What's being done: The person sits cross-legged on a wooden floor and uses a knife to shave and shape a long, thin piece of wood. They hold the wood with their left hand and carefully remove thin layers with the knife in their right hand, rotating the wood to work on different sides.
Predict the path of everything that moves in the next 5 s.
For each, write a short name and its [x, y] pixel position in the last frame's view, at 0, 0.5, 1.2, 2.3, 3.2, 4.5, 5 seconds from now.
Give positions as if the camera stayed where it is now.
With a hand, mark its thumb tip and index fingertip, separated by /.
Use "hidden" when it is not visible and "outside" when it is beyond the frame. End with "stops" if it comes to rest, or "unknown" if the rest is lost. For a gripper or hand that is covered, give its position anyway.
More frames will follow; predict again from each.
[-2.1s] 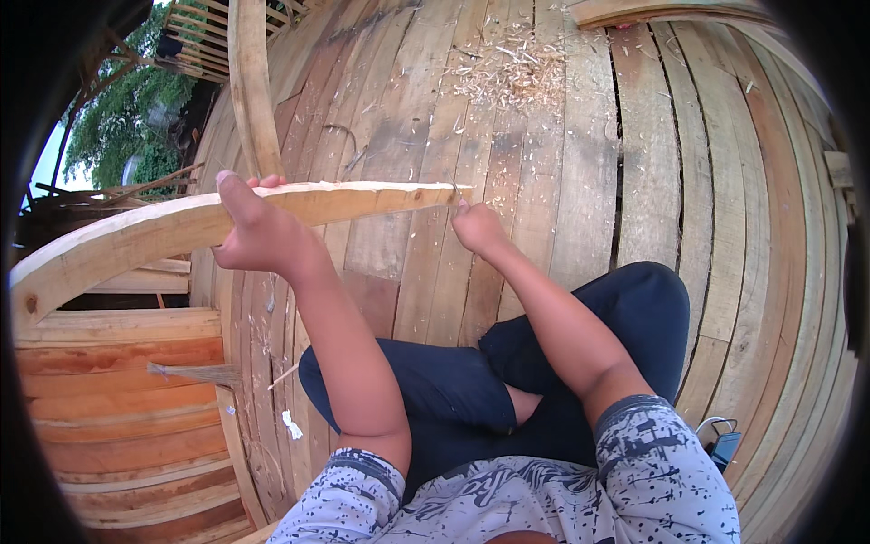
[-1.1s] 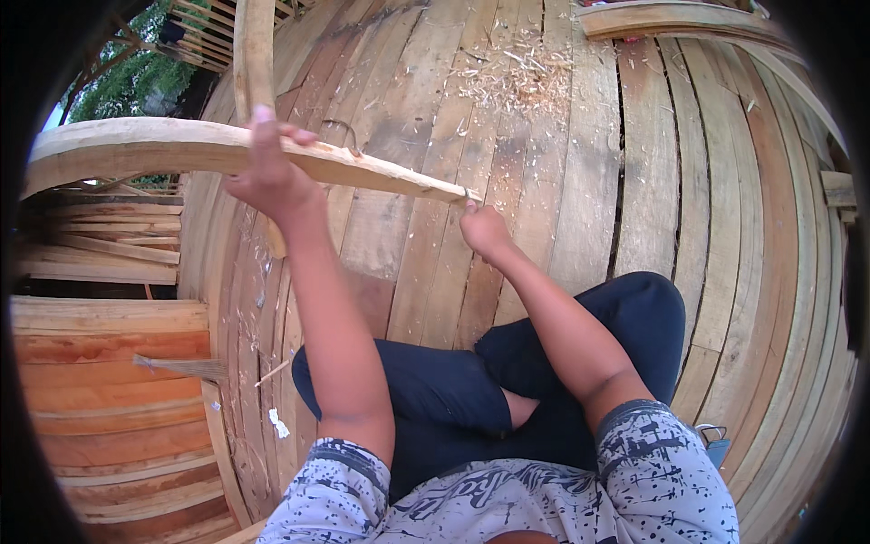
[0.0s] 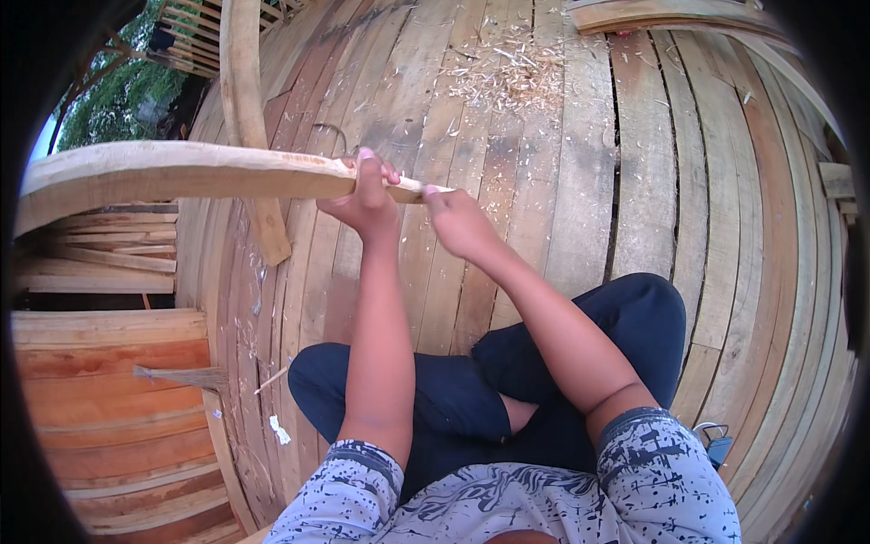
long tapered wooden slat: [224, 171] [241, 109] [226, 166] [217, 205] [243, 147] [240, 192] [230, 234]
thin-bladed carving knife: [426, 190] [450, 190] [413, 179] [409, 197] [453, 195] [459, 195] [450, 205]
left hand: [368, 150]/[361, 162] [383, 133]/[367, 140] [354, 145]/[348, 157] [339, 167]/[343, 179] [356, 143]/[341, 156] [336, 165]/[324, 175] [332, 198]/[328, 210]
right hand: [440, 190]/[444, 218] [449, 192]/[458, 221] [434, 190]/[440, 219] [423, 199]/[434, 227] [446, 196]/[452, 222] [453, 202]/[463, 223] [450, 206]/[463, 228]

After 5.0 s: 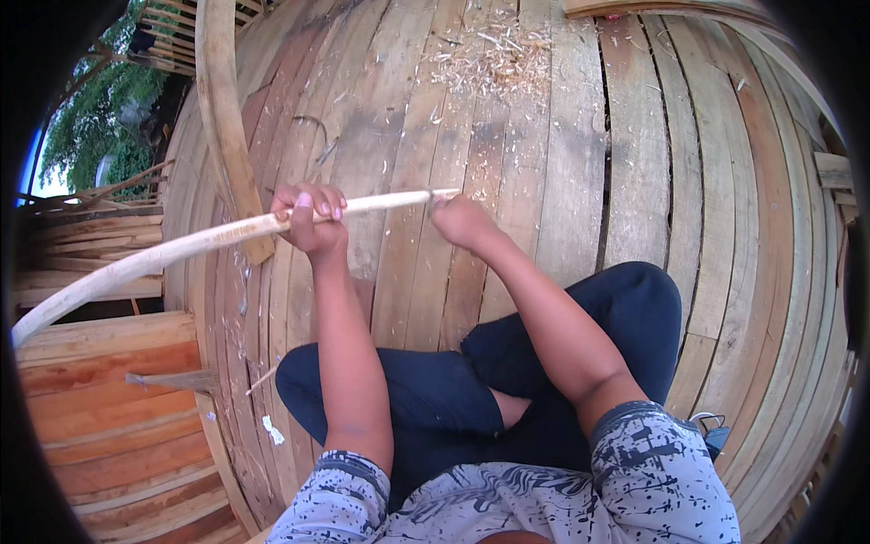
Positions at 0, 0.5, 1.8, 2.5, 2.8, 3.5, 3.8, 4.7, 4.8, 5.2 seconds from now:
long tapered wooden slat: [201, 242] [211, 235] [220, 190] [209, 210] [204, 211] [181, 217] [187, 205] [185, 194] [194, 183] [194, 189]
thin-bladed carving knife: [431, 197] [422, 201] [415, 175] [409, 182] [403, 177] [403, 177] [388, 172] [383, 171] [436, 183] [384, 169]
left hand: [304, 197]/[301, 210] [316, 195]/[312, 206] [321, 147]/[331, 157] [309, 161]/[319, 174] [309, 161]/[316, 172] [209, 167]/[240, 183] [231, 147]/[258, 166] [235, 134]/[265, 158] [241, 125]/[272, 149] [233, 132]/[264, 154]
right hand: [431, 199]/[445, 221] [424, 203]/[437, 227] [421, 180]/[425, 213] [410, 180]/[420, 212] [412, 186]/[422, 212] [402, 184]/[412, 215] [390, 179]/[402, 212] [398, 189]/[405, 200] [419, 180]/[429, 199] [400, 175]/[414, 207]

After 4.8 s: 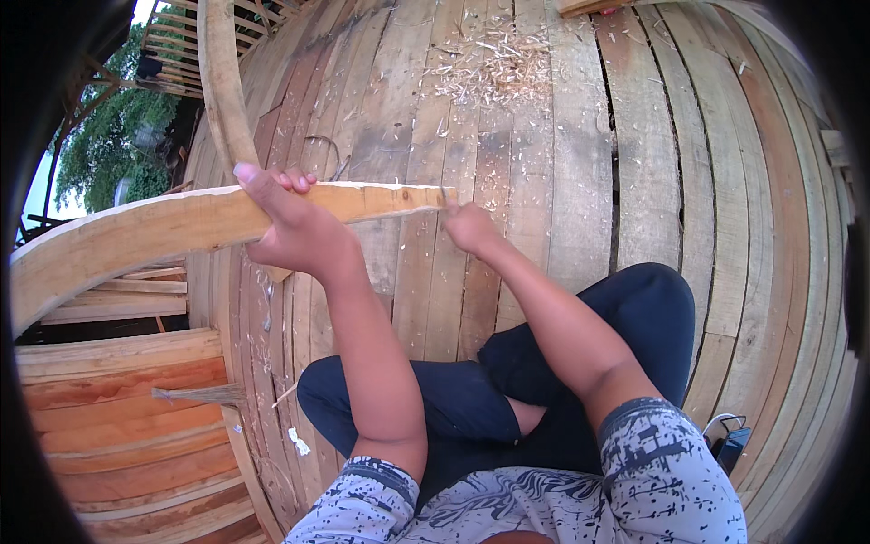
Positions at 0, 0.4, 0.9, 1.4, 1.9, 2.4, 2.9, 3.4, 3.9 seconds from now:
long tapered wooden slat: [207, 219] [207, 224] [201, 242] [200, 264] [205, 253] [206, 258] [213, 244] [205, 222] [207, 242]
thin-bladed carving knife: [443, 199] [391, 188] [395, 179] [397, 186] [395, 192] [422, 198] [444, 195] [412, 199] [389, 198]
left hand: [244, 164]/[276, 182] [238, 170]/[269, 187] [231, 191]/[258, 203] [227, 212]/[253, 225] [231, 202]/[254, 213] [234, 202]/[259, 215] [252, 192]/[267, 210] [235, 187]/[248, 209] [233, 205]/[252, 226]
right hand: [426, 197]/[438, 214] [407, 193]/[424, 223] [407, 189]/[421, 221] [415, 199]/[431, 221] [411, 203]/[427, 229] [432, 212]/[436, 215] [448, 197]/[460, 216] [420, 201]/[434, 227] [416, 202]/[430, 233]

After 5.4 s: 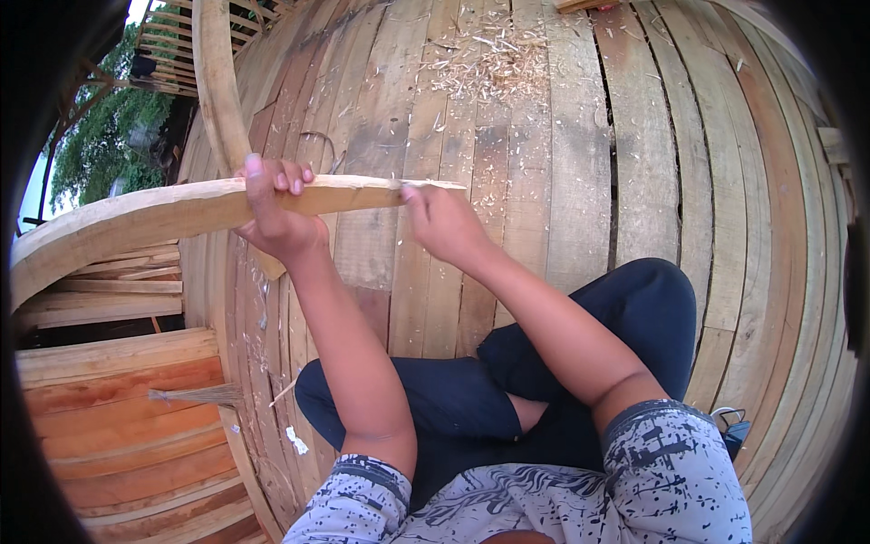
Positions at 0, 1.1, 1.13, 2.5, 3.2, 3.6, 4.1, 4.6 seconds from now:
long tapered wooden slat: [207, 207] [199, 212] [196, 213] [199, 219] [203, 212] [206, 213] [203, 219] [211, 226]
thin-bladed carving knife: [400, 186] [422, 193] [401, 186] [436, 190] [441, 179] [436, 188] [428, 179] [444, 189]
left hand: [254, 158]/[255, 177] [264, 177]/[267, 195] [264, 180]/[267, 198] [264, 192]/[271, 209] [276, 183]/[282, 201] [266, 179]/[275, 200] [263, 184]/[271, 201] [252, 195]/[262, 215]
right hand: [415, 190]/[426, 214] [426, 190]/[441, 220] [421, 190]/[437, 220] [429, 196]/[441, 224] [439, 194]/[445, 223] [440, 195]/[450, 217] [444, 195]/[460, 208] [447, 186]/[454, 202]

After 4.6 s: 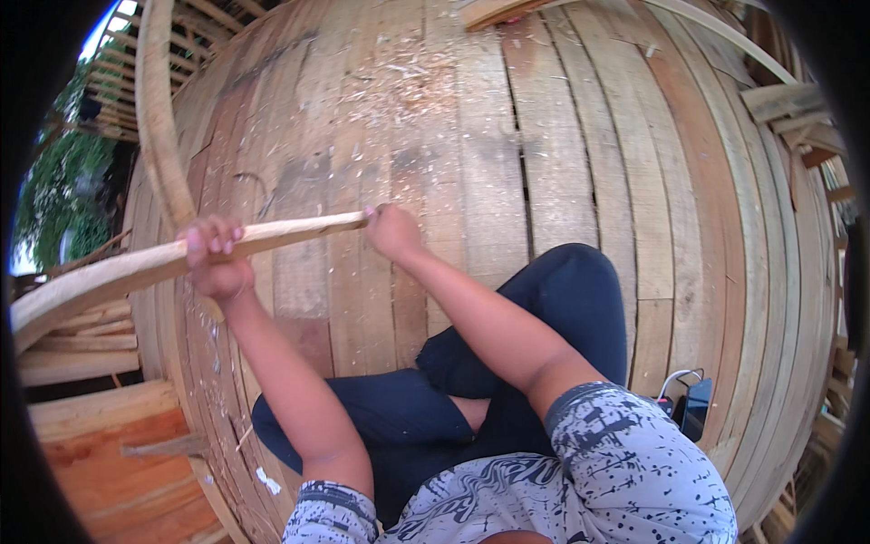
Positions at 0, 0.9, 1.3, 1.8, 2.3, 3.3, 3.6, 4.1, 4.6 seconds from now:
long tapered wooden slat: [160, 261] [149, 242] [149, 227] [157, 220] [157, 234] [159, 231] [160, 226] [162, 220] [160, 218]
thin-bladed carving knife: [367, 212] [357, 209] [353, 207] [348, 202] [347, 208] [345, 212] [355, 204] stops
left hand: [194, 231]/[204, 250] [208, 203]/[214, 215] [204, 196]/[224, 201] [210, 191]/[231, 199] [205, 205]/[226, 211] [206, 192]/[227, 202] [212, 187]/[234, 198] stops
right hand: [370, 209]/[379, 224] [361, 213]/[366, 225] [356, 213]/[368, 235] [355, 209]/[373, 233] [345, 211]/[360, 233] [346, 212]/[361, 232] [355, 209]/[370, 232] stops

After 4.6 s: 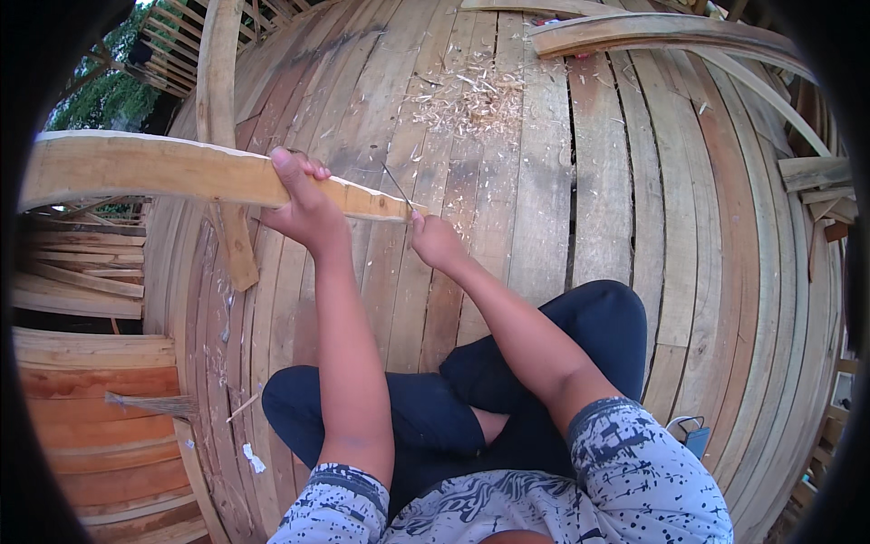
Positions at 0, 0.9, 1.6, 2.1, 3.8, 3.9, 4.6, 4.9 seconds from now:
long tapered wooden slat: [220, 173] [229, 175] [230, 176] [221, 191] [233, 145] [234, 143] [242, 143] [235, 157]
thin-bladed carving knife: [406, 201] [402, 207] [397, 204] [388, 208] [394, 204] [395, 204] [412, 206] [412, 209]
left hand: [283, 149]/[300, 166] [282, 151]/[301, 167] [299, 151]/[303, 168] [288, 172]/[287, 184] [309, 142]/[302, 147] [308, 142]/[301, 147] [311, 134]/[305, 141] [301, 144]/[296, 152]

